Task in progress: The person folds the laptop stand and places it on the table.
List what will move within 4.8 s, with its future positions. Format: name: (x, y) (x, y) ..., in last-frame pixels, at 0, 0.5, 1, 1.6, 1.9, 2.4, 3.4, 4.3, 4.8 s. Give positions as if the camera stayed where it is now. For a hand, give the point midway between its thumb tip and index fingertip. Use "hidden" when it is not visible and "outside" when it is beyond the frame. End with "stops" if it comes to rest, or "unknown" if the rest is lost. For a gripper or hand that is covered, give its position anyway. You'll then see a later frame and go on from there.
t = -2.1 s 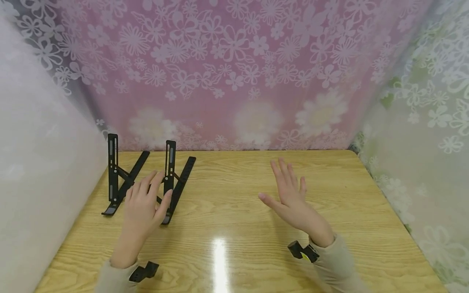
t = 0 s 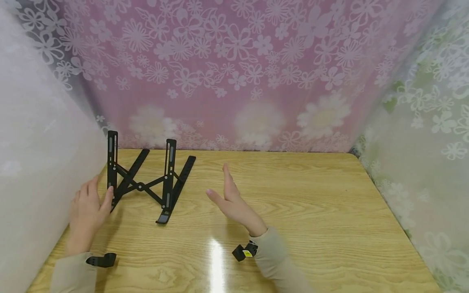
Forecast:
left hand: (110, 180) (107, 178) (110, 178) (114, 180) (116, 182) (122, 186) stops
right hand: (222, 174) (207, 177) (191, 186) (181, 197) (179, 198) (176, 201) (174, 200) (177, 199) (178, 199)

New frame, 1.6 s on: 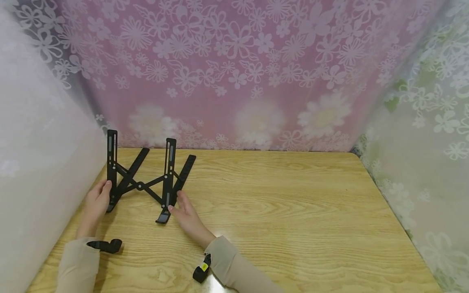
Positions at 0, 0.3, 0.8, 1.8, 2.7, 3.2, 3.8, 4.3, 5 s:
black folding laptop stand: (140, 186) (140, 186) (140, 186) (140, 186) (142, 187) (143, 187) (147, 188) (153, 188) (161, 188)
left hand: (113, 179) (116, 181) (122, 186) (122, 186) (121, 186) (122, 186) (126, 189) (131, 190) (138, 192)
right hand: (181, 197) (179, 198) (175, 201) (174, 200) (177, 199) (178, 199) (183, 199) (189, 199) (198, 198)

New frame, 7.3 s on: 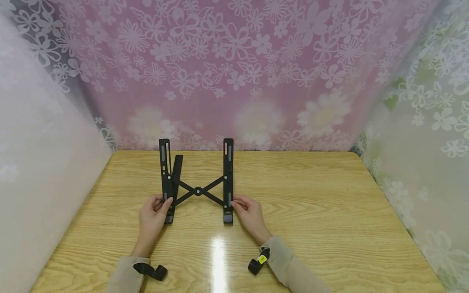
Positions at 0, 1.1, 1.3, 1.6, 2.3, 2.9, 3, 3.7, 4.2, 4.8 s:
black folding laptop stand: (198, 191) (217, 189) (220, 188) (225, 188) (234, 188) (234, 188) stops
left hand: (175, 198) (194, 196) (198, 195) (203, 194) (212, 195) (212, 195) stops
right hand: (236, 199) (254, 198) (257, 197) (262, 197) (270, 197) (271, 197) stops

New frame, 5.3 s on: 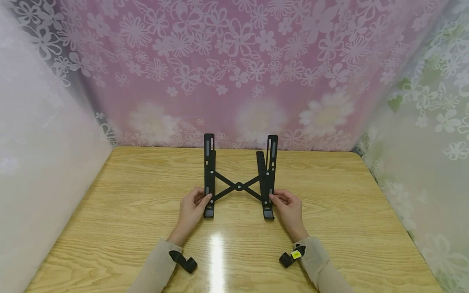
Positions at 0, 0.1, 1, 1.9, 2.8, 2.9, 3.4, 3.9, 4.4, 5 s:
left hand: (216, 194) (216, 194) (216, 191) (208, 178) (210, 160) stops
right hand: (275, 193) (275, 193) (280, 189) (292, 174) (287, 158) (286, 160) (283, 160) stops

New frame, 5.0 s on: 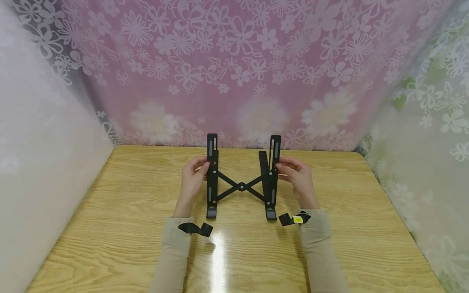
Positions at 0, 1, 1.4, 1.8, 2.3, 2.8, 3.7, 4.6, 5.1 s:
left hand: (215, 161) (216, 161) (216, 161) (216, 162) (216, 161) (217, 161) (217, 162) (221, 160) (225, 164)

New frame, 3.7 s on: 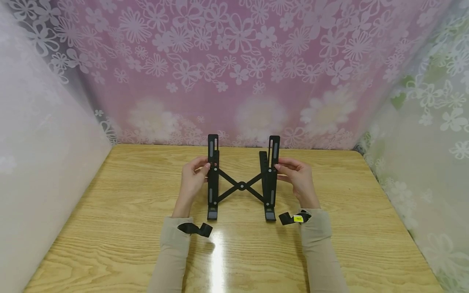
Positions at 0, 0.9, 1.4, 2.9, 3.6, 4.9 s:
black folding laptop stand: (242, 186) (243, 181) stops
left hand: (216, 161) (220, 159) (223, 163) (230, 162) (233, 163) (237, 165)
right hand: (281, 162) (280, 160) (278, 164) (274, 164) (271, 164) (266, 165)

